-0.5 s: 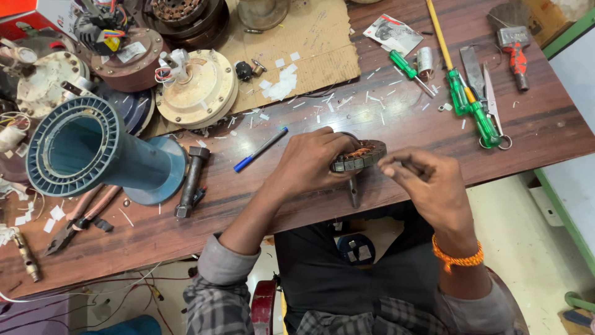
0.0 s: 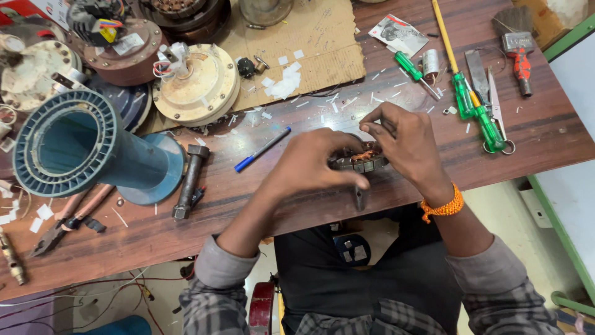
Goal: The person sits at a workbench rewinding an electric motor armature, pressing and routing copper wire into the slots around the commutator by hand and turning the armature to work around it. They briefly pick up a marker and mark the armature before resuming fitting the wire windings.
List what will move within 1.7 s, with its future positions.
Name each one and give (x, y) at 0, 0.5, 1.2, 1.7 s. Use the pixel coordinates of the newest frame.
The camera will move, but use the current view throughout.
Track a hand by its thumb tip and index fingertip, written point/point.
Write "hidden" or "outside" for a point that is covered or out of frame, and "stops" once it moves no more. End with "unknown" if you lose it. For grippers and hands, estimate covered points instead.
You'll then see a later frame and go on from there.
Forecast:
left hand: (362, 178)/(356, 150) (363, 148)/(367, 135) (347, 156)/(360, 145) (355, 179)/(365, 140)
right hand: (364, 123)/(369, 120) (361, 127)/(372, 122) (359, 177)/(370, 175) (367, 170)/(372, 169)

